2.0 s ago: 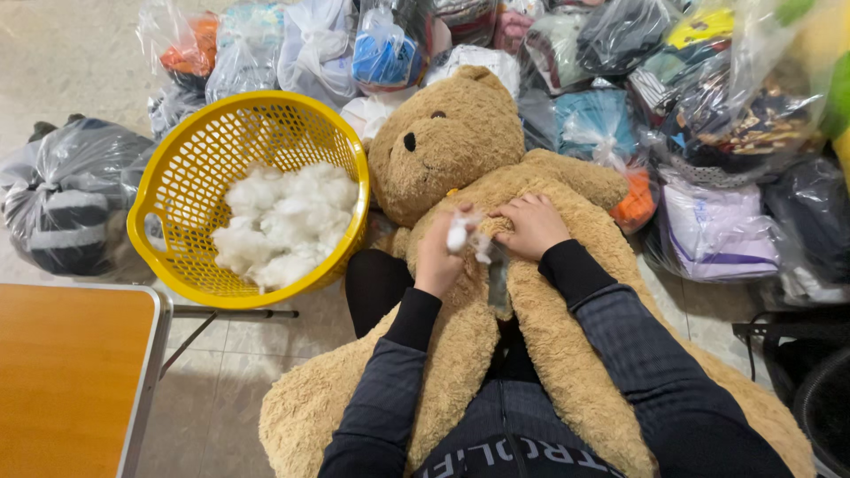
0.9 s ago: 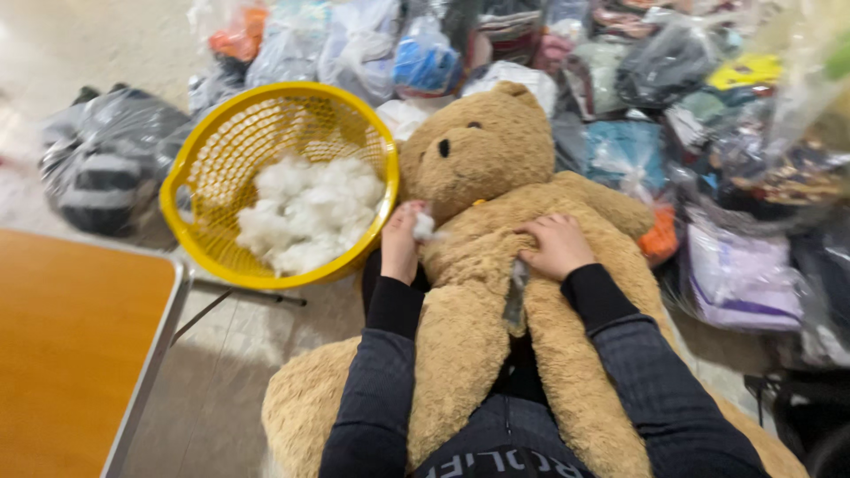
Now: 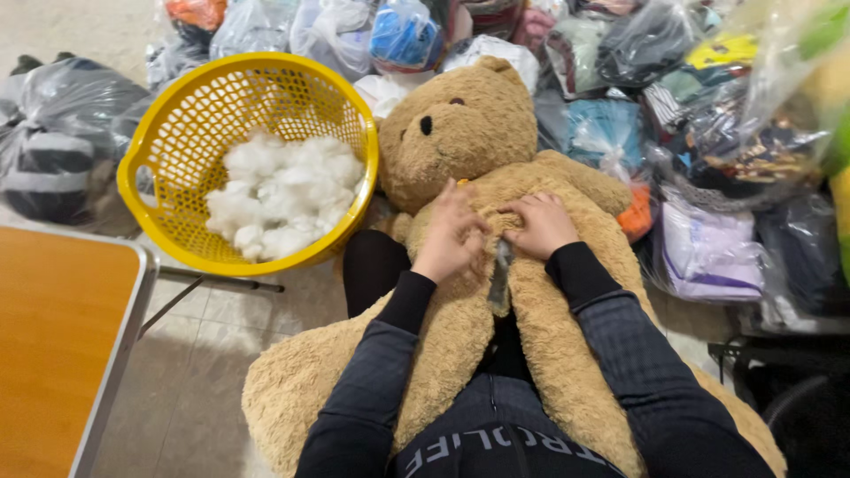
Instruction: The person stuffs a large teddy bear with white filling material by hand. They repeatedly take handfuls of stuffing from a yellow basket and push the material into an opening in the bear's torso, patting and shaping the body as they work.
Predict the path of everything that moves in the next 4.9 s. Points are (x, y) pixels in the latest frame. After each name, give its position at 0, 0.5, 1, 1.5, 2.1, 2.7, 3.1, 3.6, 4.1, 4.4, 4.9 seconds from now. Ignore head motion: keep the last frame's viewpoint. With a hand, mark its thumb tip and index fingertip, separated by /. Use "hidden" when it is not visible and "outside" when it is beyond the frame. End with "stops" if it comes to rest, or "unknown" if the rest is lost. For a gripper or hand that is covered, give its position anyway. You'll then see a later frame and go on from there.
white stuffing clump: hidden hidden hidden (514, 242) (512, 248) (514, 240) (508, 252) (485, 223) (508, 220) (506, 232) (494, 240)
left hand: (479, 237)/(486, 230) (502, 253)/(497, 235) (513, 250)/(508, 250) (503, 243)/(503, 242) (509, 275)/(520, 226) (514, 252)/(502, 247) (509, 241)/(508, 241) (453, 192)/(453, 190) (517, 249)/(514, 210) (499, 243)/(504, 220) (493, 251)/(493, 230)
right hand: (507, 233)/(504, 212) (512, 225)/(514, 208) (519, 219)/(514, 195) (522, 218)/(529, 191) (523, 215)/(535, 215) (520, 216)/(527, 189) (520, 216)/(527, 198) (517, 217)/(520, 201) (514, 214)/(534, 221) (507, 214)/(532, 220) (518, 220)/(517, 185)

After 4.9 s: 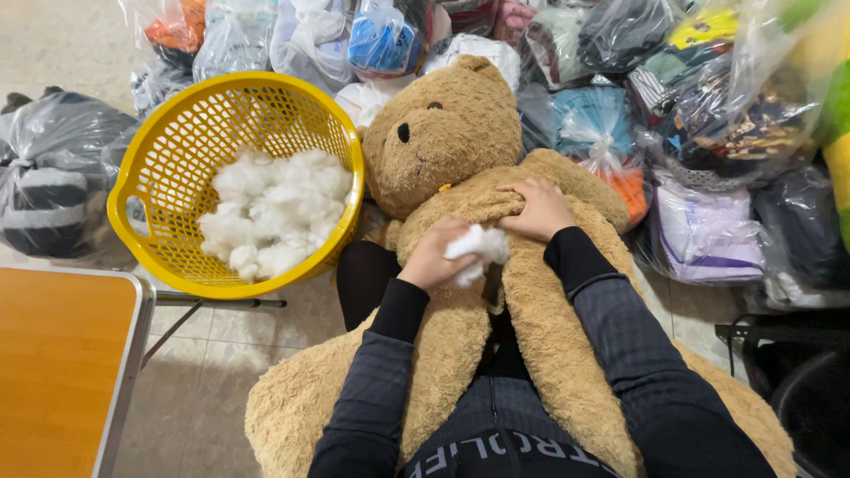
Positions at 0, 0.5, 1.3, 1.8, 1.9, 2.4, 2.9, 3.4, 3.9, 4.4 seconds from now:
white stuffing clump: (477, 248) (453, 225) (426, 206) (429, 200) (459, 200) (473, 216) (306, 177) (292, 194) hidden hidden
wispy white stuffing piece: hidden hidden (550, 187) (523, 181) hidden hidden hidden hidden hidden hidden
left hand: (477, 259)/(476, 238) (443, 219)/(438, 202) (438, 206)/(414, 190) (435, 207)/(404, 183) (462, 216)/(418, 179) (481, 242)/(476, 214) (315, 203)/(275, 229) (413, 208)/(363, 183) (475, 251)/(475, 224) (472, 246)/(469, 218)
right hand: (501, 225)/(498, 190) (478, 265)/(484, 231) (558, 175)/(551, 184) (535, 179)/(525, 172) (506, 202)/(501, 202) (510, 217)/(488, 217) (511, 191)/(500, 189) (504, 200)/(502, 191) (504, 263)/(509, 189) (510, 242)/(506, 212)

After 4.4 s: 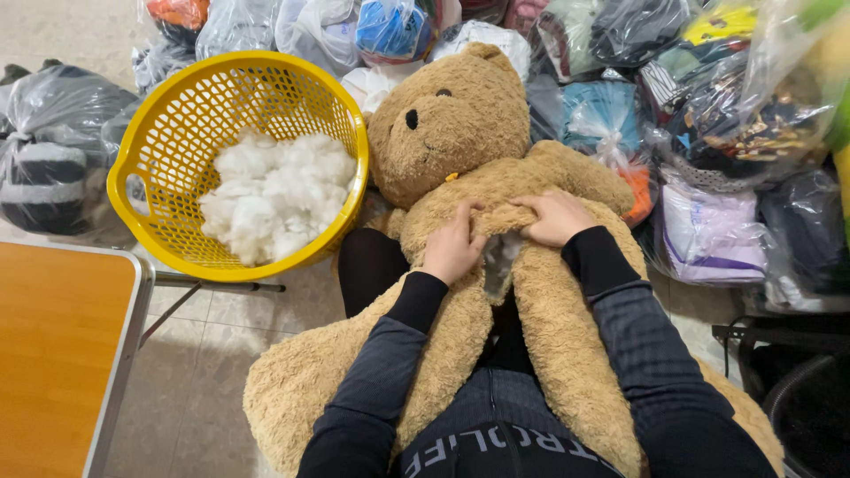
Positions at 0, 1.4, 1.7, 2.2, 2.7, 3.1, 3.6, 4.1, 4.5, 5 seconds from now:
small white stuffing tuft: hidden (509, 248) (511, 247) (514, 245) (501, 235) (510, 255) (513, 256) (492, 252) (470, 238) (455, 204)
left hand: (479, 235)/(477, 207) (505, 265)/(509, 226) (504, 250)/(513, 236) (507, 255)/(511, 248) (490, 235)/(500, 224) (502, 254)/(521, 218) (507, 250)/(509, 244) (493, 259)/(493, 251) (467, 240)/(463, 239) (454, 215)/(449, 199)
right hand: (518, 232)/(514, 202) (521, 217)/(521, 186) (527, 223)/(524, 199) (527, 221)/(527, 190) (515, 213)/(518, 167) (521, 208)/(522, 203) (523, 208)/(519, 191) (511, 199)/(520, 184) (501, 226)/(510, 198) (509, 209)/(515, 200)

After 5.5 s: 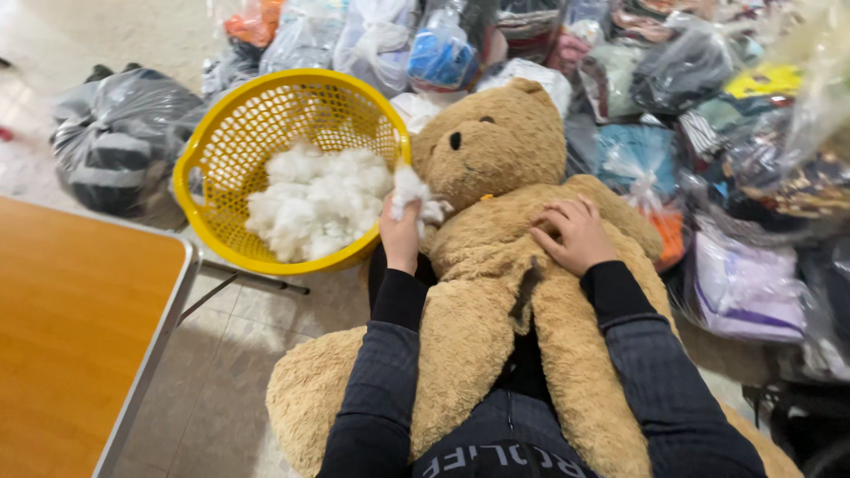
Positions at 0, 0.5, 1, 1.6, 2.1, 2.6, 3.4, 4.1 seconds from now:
large tan teddy bear: (511, 230) (511, 230) (511, 230) (521, 233) (520, 230) (526, 229) (524, 229) (535, 233)
left hand: (416, 200)/(411, 191) (338, 206)/(298, 232) (451, 212)/(420, 180) (532, 272)/(531, 249) (527, 255)/(521, 253) (528, 265)/(535, 256) (526, 276)/(530, 268) (522, 263)/(514, 264)
right hand: (536, 235)/(539, 224) (531, 239)/(531, 223) (531, 238)/(532, 227) (547, 243)/(546, 228) (544, 256)/(554, 242) (551, 249)/(555, 241) (552, 253)/(559, 248) (619, 263)/(619, 261)

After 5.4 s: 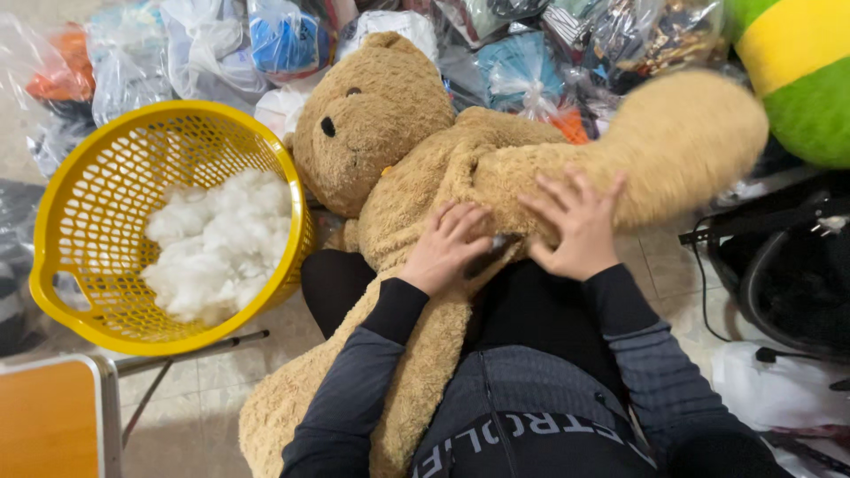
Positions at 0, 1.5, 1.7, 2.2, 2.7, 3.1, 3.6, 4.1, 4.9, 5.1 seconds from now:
white stuffing clump: (441, 240) (441, 240) (441, 240) (482, 247) (455, 228) (452, 234) (448, 228) (480, 241) (470, 238) (470, 240)
left hand: (469, 251)/(486, 238) (496, 227)/(490, 225) (490, 235)/(487, 234) (460, 246)/(469, 240) (436, 232)/(449, 208) (440, 234)/(450, 210) (430, 236)/(438, 217) (477, 259)/(484, 200) (459, 246)/(477, 225) (456, 242)/(476, 222)
right hand: (534, 238)/(523, 201) (513, 218)/(509, 191) (510, 222)/(507, 189) (509, 249)/(509, 244) (491, 248)/(501, 242) (511, 259)/(506, 260) (505, 271)/(505, 261) (494, 242)/(494, 229) (487, 255)/(504, 254) (498, 256)/(510, 255)

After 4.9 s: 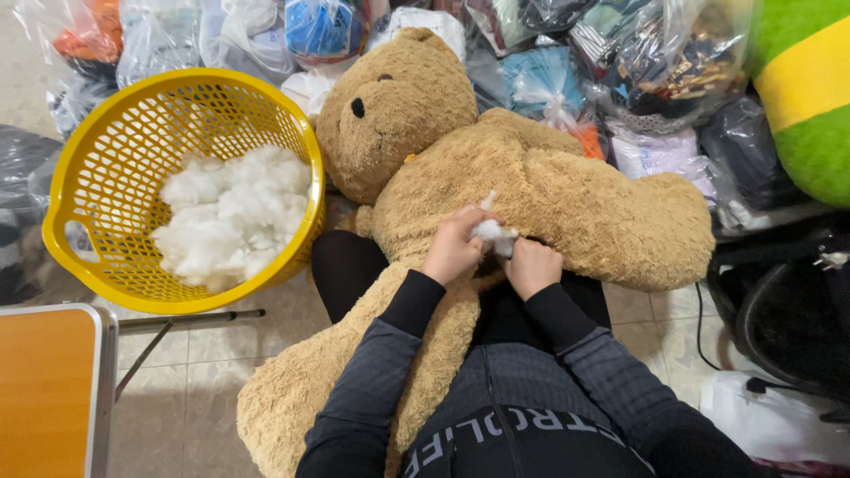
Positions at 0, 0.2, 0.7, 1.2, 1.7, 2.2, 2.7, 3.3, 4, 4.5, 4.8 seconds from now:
white stuffing clump: (493, 232) (493, 234) (505, 235) (494, 228) (487, 229) (488, 217) (488, 198) (486, 186) (479, 187) (506, 215) (489, 190)
left hand: (479, 240)/(500, 221) (476, 236)/(499, 218) (502, 249)/(506, 203) (485, 221)/(490, 206) (477, 220)/(481, 208) (459, 209)/(465, 192) (491, 224)/(474, 178) (477, 221)/(475, 197) (470, 220)/(466, 196) (467, 221)/(468, 196) (475, 227)/(469, 187)
right hand: (501, 255)/(518, 255) (512, 257)/(523, 257) (526, 249)/(524, 224) (513, 258)/(533, 249) (508, 259)/(518, 257) (523, 241)/(522, 235) (512, 223)/(499, 192) (499, 259)/(519, 248) (505, 270)/(509, 252) (531, 255)/(538, 228) (525, 233)/(512, 189)

